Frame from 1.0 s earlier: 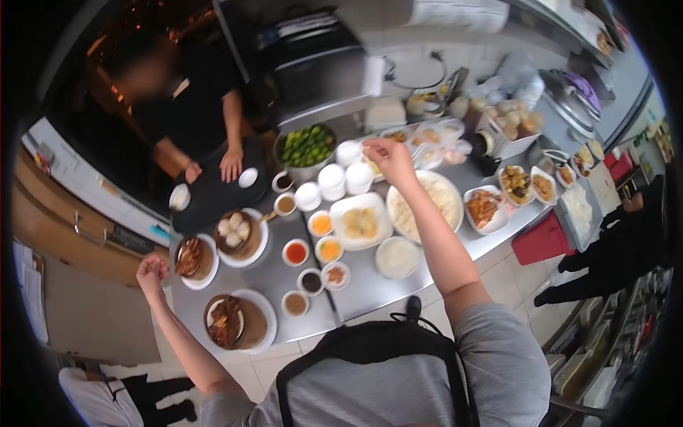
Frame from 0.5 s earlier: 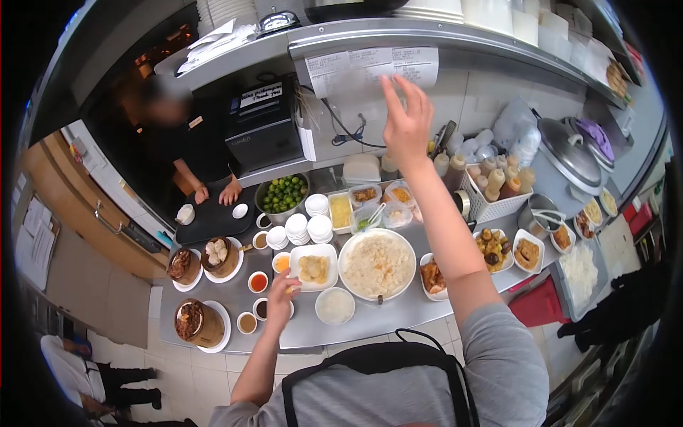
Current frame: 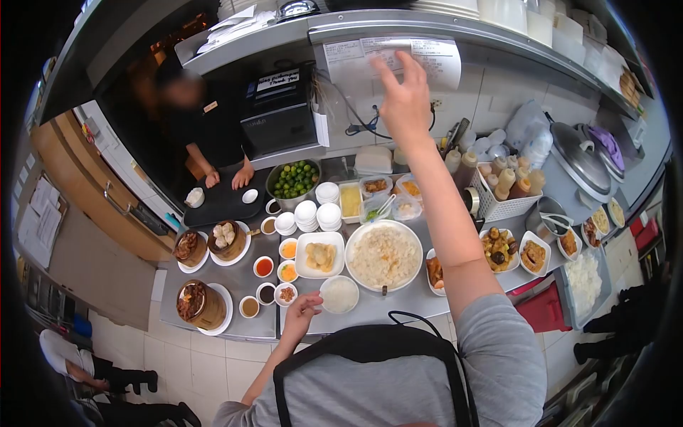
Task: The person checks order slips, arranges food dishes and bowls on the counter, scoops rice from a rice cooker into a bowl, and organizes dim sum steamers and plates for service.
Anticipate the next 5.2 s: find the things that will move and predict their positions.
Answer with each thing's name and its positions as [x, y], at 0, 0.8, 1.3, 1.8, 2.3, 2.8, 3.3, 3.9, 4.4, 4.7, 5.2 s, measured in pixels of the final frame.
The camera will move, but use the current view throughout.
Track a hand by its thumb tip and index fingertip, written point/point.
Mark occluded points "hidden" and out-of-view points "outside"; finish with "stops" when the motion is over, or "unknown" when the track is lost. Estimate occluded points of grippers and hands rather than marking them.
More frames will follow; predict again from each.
left hand: [313, 308]/[320, 298] [198, 302]/[198, 299] [172, 301]/[177, 303] [165, 292]/[178, 298] [171, 292]/[182, 300] [173, 301]/[184, 303] [320, 182]/[316, 164] [340, 95]/[323, 94] [340, 95]/[318, 95] [337, 91]/[317, 91] [334, 89]/[316, 97]
right hand: [395, 84]/[381, 57] [390, 154]/[385, 144] [262, 292]/[256, 284] [212, 291]/[208, 292] [213, 296]/[213, 296] [249, 281]/[243, 269] [434, 294]/[425, 289] [448, 307]/[442, 300] [434, 315]/[429, 309] [433, 320]/[428, 315] [430, 326]/[425, 320]

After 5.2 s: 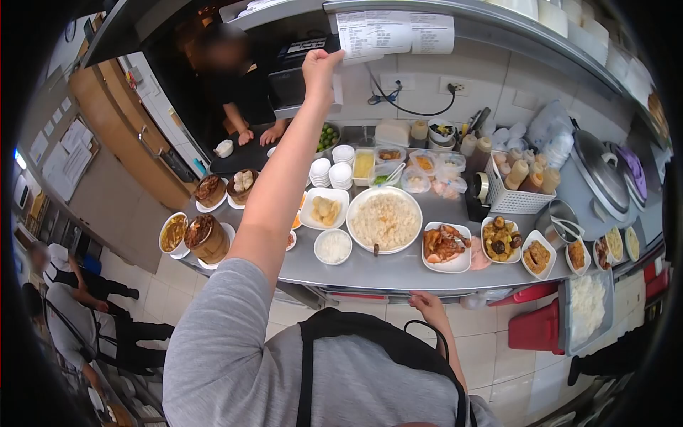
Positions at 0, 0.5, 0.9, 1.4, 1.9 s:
left hand: [343, 49]/[327, 53] [333, 67]/[320, 67] [246, 117]/[255, 119] [151, 274]/[150, 273] [170, 257]/[174, 258]
right hand: [413, 296]/[411, 290] [391, 297]/[389, 291] [373, 299]/[372, 292] [342, 298]/[339, 293] [251, 278]/[254, 272]

